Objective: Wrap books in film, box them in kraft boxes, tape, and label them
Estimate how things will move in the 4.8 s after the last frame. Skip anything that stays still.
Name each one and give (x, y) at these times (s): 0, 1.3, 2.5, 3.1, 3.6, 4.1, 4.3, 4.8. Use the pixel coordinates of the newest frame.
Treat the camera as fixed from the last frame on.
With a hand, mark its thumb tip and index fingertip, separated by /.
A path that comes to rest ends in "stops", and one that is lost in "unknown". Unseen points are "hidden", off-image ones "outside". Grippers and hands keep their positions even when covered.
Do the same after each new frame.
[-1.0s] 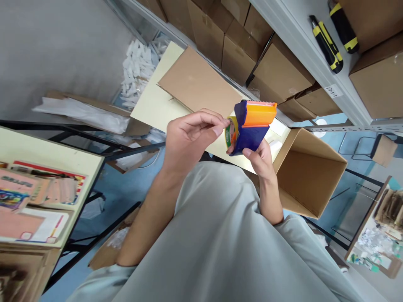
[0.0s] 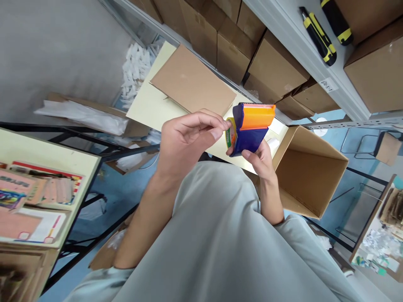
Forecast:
orange and blue tape dispenser: (250, 129) (239, 137) (238, 143) (238, 144) (240, 143) (242, 141) stops
left hand: (228, 132)/(223, 131) (214, 137)/(206, 136) (207, 146)/(210, 143) (205, 145)/(211, 139) (207, 142)/(210, 142) (217, 137)/(214, 141) (225, 137)/(220, 137) (224, 136)/(220, 135)
right hand: (240, 151)/(237, 135) (229, 160)/(227, 144) (226, 166)/(225, 149) (229, 166)/(227, 149) (229, 166)/(227, 149) (232, 163)/(229, 146) (235, 163)/(231, 146) (236, 162)/(231, 145)

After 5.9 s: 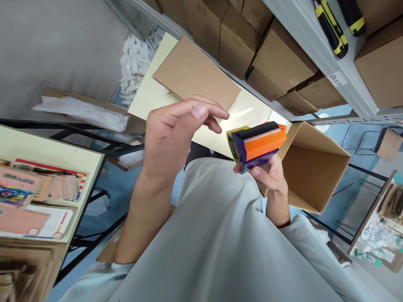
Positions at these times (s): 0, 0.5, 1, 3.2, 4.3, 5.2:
orange and blue tape dispenser: (256, 145) (251, 146) (262, 151) (259, 156) (242, 155) (246, 142)
left hand: (211, 106)/(226, 117) (239, 126)/(237, 126) (216, 113)/(235, 120) (221, 140)/(223, 148) (181, 137)/(180, 141) (198, 110)/(197, 111)
right hand: (250, 174)/(239, 153) (243, 172)/(239, 155) (252, 183)/(239, 165) (245, 190)/(239, 169) (240, 162)/(245, 156) (243, 149)/(249, 145)

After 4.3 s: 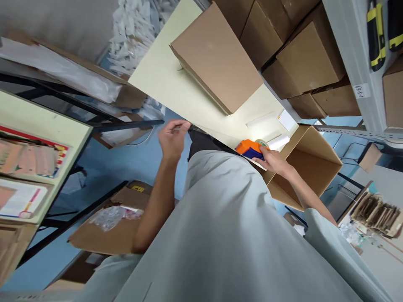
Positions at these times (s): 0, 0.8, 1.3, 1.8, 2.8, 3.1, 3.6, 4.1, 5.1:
orange and blue tape dispenser: (252, 150) (253, 138) (252, 138) (221, 132) (231, 128) (231, 132) (230, 139) (245, 122) (255, 140)
small kraft box: (215, 59) (215, 59) (218, 53) (195, 52) (199, 71) (203, 72) (201, 79) (199, 78) (207, 77)
left hand: (195, 122)/(192, 126) (214, 95)/(210, 97) (232, 88)/(225, 88) (200, 78)/(188, 67) (210, 61)/(184, 29) (243, 52)/(234, 72) (231, 99)/(232, 67) (223, 116)/(230, 86) (217, 118)/(224, 114)
right hand: (250, 157)/(255, 152) (250, 144)/(255, 141) (248, 145)/(253, 143) (220, 142)/(223, 134) (233, 136)/(232, 131) (234, 140)/(231, 133) (236, 147)/(231, 140) (248, 131)/(245, 122) (255, 146)/(253, 139)

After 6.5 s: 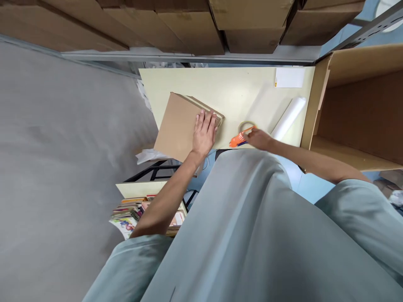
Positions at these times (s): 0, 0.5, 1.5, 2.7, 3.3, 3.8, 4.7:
orange and blue tape dispenser: (242, 136) (247, 121) hidden hidden hidden hidden hidden
small kraft box: (187, 128) (195, 132) (184, 151) (194, 130) (194, 132) (182, 119) (182, 100)
left hand: (216, 127)/(218, 115) (227, 136)/(233, 125) outside (222, 129)/(217, 116) (202, 133)/(197, 120) unknown
right hand: (252, 138)/(245, 134) (248, 123)/(251, 119) unknown

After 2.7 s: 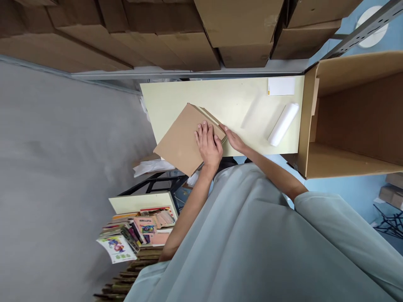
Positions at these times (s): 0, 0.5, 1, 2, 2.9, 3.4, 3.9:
small kraft box: (189, 138) (189, 141) (177, 128) (177, 109) (192, 108) (193, 107) (199, 124)
left hand: (217, 136)/(212, 124) (197, 141)/(192, 129) unknown
right hand: (223, 126)/(217, 125) (227, 143)/(225, 125) (219, 134)/(219, 119) (155, 125)/(159, 106) (227, 114)/(239, 97) (218, 124)/(222, 108) unknown

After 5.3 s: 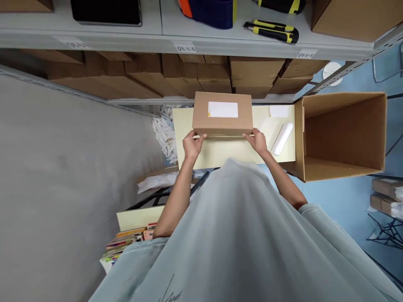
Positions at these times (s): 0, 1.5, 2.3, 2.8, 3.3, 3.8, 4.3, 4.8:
small kraft box: (222, 115) (220, 123) stops
white label sheet with yellow mark: (279, 111) (279, 111) (289, 106) (292, 112) (291, 111) (313, 116) (250, 119) (208, 141)
left hand: (205, 135)/(202, 133) (259, 132)/(259, 126) (273, 118)/(277, 111) (278, 115)/(281, 113) (279, 117)/(282, 112) (285, 118)/(286, 111) (258, 123)/(255, 130) (194, 137)/(199, 141)
right hand: (242, 132)/(244, 131) (272, 118)/(267, 117) (294, 104)/(293, 104) (301, 108)/(300, 106) (303, 105)/(298, 110) (323, 116)/(315, 120) (248, 138)/(248, 138) (212, 143)/(227, 145)

